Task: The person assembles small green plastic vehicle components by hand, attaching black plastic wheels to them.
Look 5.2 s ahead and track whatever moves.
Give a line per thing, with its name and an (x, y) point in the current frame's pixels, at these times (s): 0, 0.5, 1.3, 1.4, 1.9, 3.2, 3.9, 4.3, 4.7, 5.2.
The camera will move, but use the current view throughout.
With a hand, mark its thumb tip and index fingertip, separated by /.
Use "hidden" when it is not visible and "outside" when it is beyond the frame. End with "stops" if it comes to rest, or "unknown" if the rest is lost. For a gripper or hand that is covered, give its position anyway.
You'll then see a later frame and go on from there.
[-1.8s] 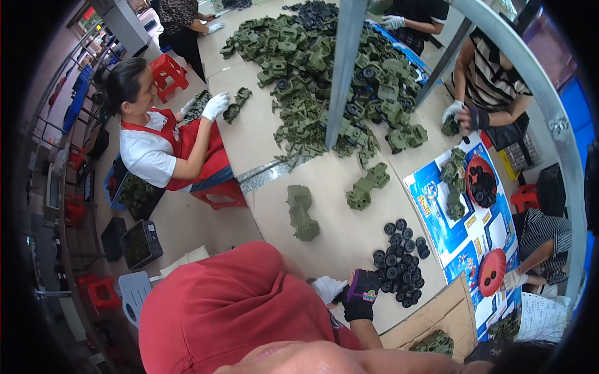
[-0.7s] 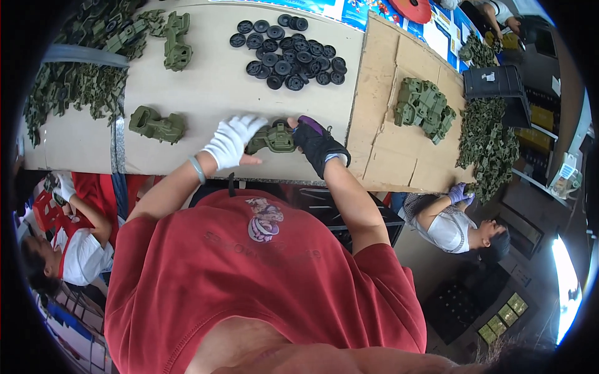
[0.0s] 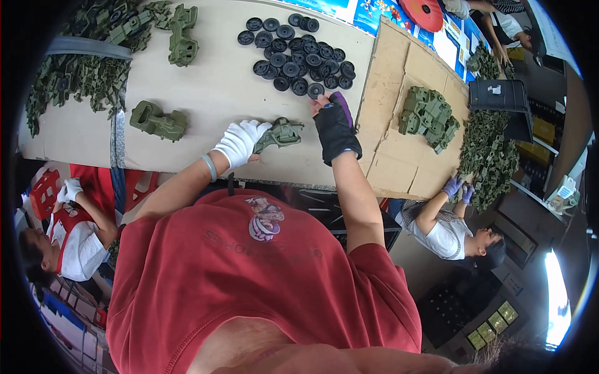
green toy vehicle body: (275, 135) (275, 134) (268, 147) (269, 150) (265, 151) (256, 115) (259, 119) (251, 135) (256, 138) (189, 51)
black plastic wheel: (315, 91) (303, 127) (284, 145) (287, 150) hidden (254, 139) (259, 146) (255, 148) (258, 156) hidden
black plastic wheel: hidden hidden hidden hidden hidden (298, 90) (274, 107) (256, 85) (234, 60) (204, 27)
left hand: (257, 156)/(268, 123) (258, 154)/(267, 124) (251, 160)/(267, 132) (252, 160)/(271, 129) (255, 160)/(262, 136) (264, 144)/(237, 106) (268, 150)/(245, 108) (263, 157)/(248, 112) (265, 164)/(251, 121) (206, 80)/(171, 40)
right hand: (319, 96)/(320, 95) (311, 125)/(308, 123) (288, 138)/(290, 137) (291, 145)/(293, 143) (277, 133)/(276, 122) (301, 93)/(303, 86) (276, 104)/(277, 97) (244, 120)/(241, 111) (243, 114)/(247, 107) (317, 92)/(318, 86)

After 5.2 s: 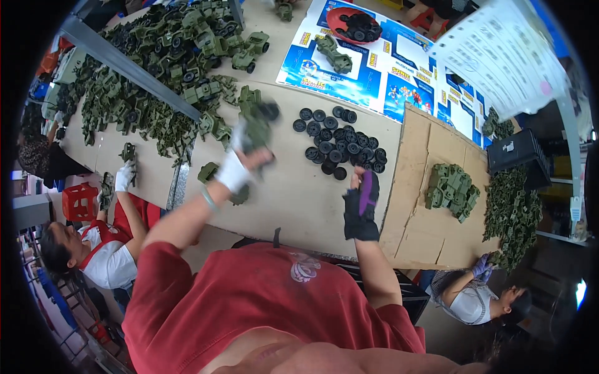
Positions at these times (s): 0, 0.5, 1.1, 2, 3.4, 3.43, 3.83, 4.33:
green toy vehicle body: (438, 185) (438, 185) (411, 195) (323, 216) (320, 220) (320, 220) (317, 226) (315, 226)
black plastic wheel: (378, 167) (378, 167) (378, 167) (380, 162) (339, 216) (338, 216) (333, 229) hidden
left hand: (268, 156)/(241, 116) (224, 102)/(220, 81) (331, 226)/(336, 206) (316, 228)/(310, 209) (313, 215)/(317, 210) (313, 215)/(318, 210) (308, 221)/(315, 209) (305, 224)/(309, 216)
right hand: (355, 175)/(356, 170) (412, 210)/(426, 204) (400, 215)/(412, 208) (376, 167)/(383, 157) (340, 224)/(341, 208) (340, 225)/(341, 209) (329, 233)/(341, 220) (326, 216)/(327, 211)

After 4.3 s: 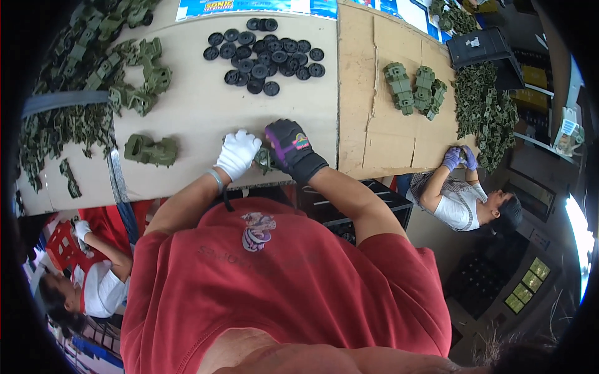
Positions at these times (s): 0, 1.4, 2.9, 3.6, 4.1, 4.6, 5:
green toy vehicle body: (262, 156) (251, 133) (257, 143) (258, 152) (258, 152) (254, 158) (256, 151)
black plastic wheel: hidden (267, 165) (265, 176) (266, 179) (264, 177) (229, 164) (229, 146)
left hand: (252, 158)/(254, 147) (270, 152)/(236, 122) (268, 162)/(249, 136) (269, 166)/(256, 136) (267, 162)/(254, 136) (243, 150)/(259, 154) (234, 148)/(234, 125)
right hand: (271, 142)/(271, 135) (317, 73)/(317, 69) (259, 120)/(258, 107) (252, 113)/(256, 108) (246, 124)/(244, 115) (270, 116)/(268, 107) (276, 132)/(278, 124)

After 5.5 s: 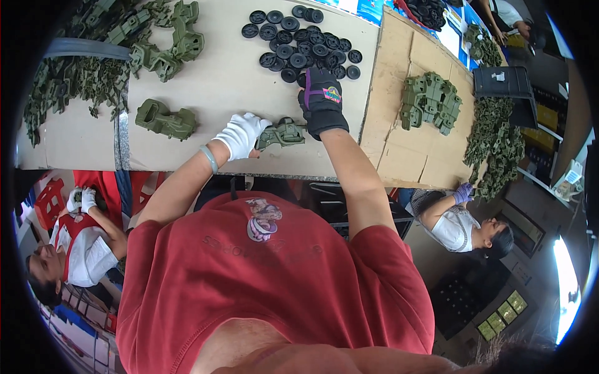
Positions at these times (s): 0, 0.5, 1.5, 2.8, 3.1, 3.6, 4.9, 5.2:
green toy vehicle body: (277, 135) (277, 136) (274, 140) (279, 125) (277, 125) (279, 126) (177, 37) hidden
black plastic wheel: (304, 79) (298, 126) hidden (271, 155) (273, 155) (274, 155) hidden hidden
black plastic wheel: (353, 72) (353, 72) (353, 72) (353, 72) (339, 88) (297, 117) (182, 8) hidden
left hand: (256, 153)/(266, 121) (259, 152)/(261, 126) (260, 147)/(268, 121) (273, 142)/(256, 103) (281, 151)/(262, 108) (283, 150)/(267, 106) (205, 47)/(184, 22) outside/(104, 1)
right hand: (307, 86)/(308, 79) (300, 122)/(296, 116) (294, 124)/(290, 117) (349, 82)/(355, 72) (334, 96)/(338, 86) (297, 128)/(299, 107) (339, 92)/(340, 89) (352, 123)/(361, 116)

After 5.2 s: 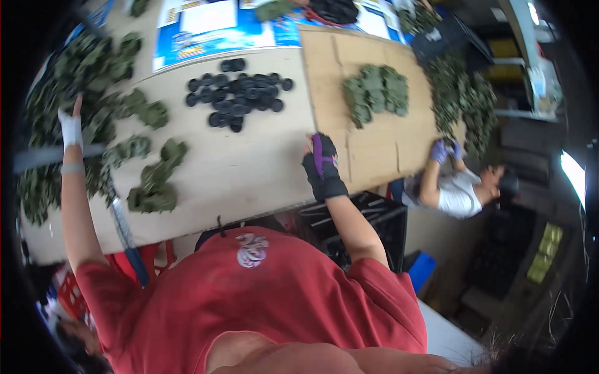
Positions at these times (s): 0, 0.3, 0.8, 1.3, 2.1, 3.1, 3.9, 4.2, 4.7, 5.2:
green toy vehicle body: (357, 101) (355, 93) (265, 152) (255, 162) (254, 172) (254, 179) (252, 186) (252, 188) (244, 183) (244, 173)
black plastic wheel: (277, 106) (277, 106) (277, 106) (273, 106) (272, 159) (266, 168) hidden hidden (257, 202) (259, 203)
left hand: (79, 99)/(61, 107) (170, 150)/(159, 129) (271, 165)/(249, 146) (249, 182)/(244, 149) (243, 186)/(239, 172) (244, 187)/(243, 170) (241, 191)/(241, 177) (242, 184)/(242, 180) (231, 168)/(241, 148) (258, 189)/(226, 165)
right hand: (306, 145)/(312, 136) (353, 113)/(369, 100) (273, 177)/(283, 161) (273, 114)/(278, 108) (279, 167)/(272, 149) (273, 176)/(264, 162) (255, 175)/(254, 168) (253, 179)/(254, 169) (267, 143)/(272, 132) (269, 125)/(268, 118)

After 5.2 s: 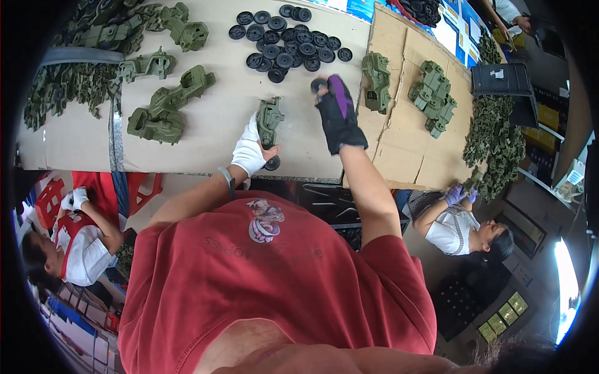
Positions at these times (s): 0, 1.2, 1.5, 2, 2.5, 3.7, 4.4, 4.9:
green toy vehicle body: (269, 126) (266, 142) (268, 148) (269, 139) (256, 129) (270, 144) (269, 146) (266, 149)
black plastic wheel: (271, 163) (270, 170) (272, 171) (270, 167) (229, 141) hidden hidden hidden
black plastic wheel: (319, 87) hidden hidden hidden (263, 107) hidden hidden hidden
black plastic wheel: (276, 75) (276, 75) (276, 75) (276, 75) (287, 84) (284, 144) hidden hidden
left hand: (277, 148)/(253, 112) (276, 158)/(269, 127) (275, 160)/(274, 124) (276, 152)/(263, 116) (249, 131)/(253, 118) (255, 150)/(262, 129) (258, 149)/(259, 132) (259, 153)/(259, 138)
right hand: (316, 88)/(317, 80) (256, 114)/(258, 108) (252, 117)/(257, 109) (266, 91)/(274, 85) (291, 86)/(301, 85) (288, 152)/(281, 134) (280, 131)/(279, 122) (277, 131)/(282, 123)

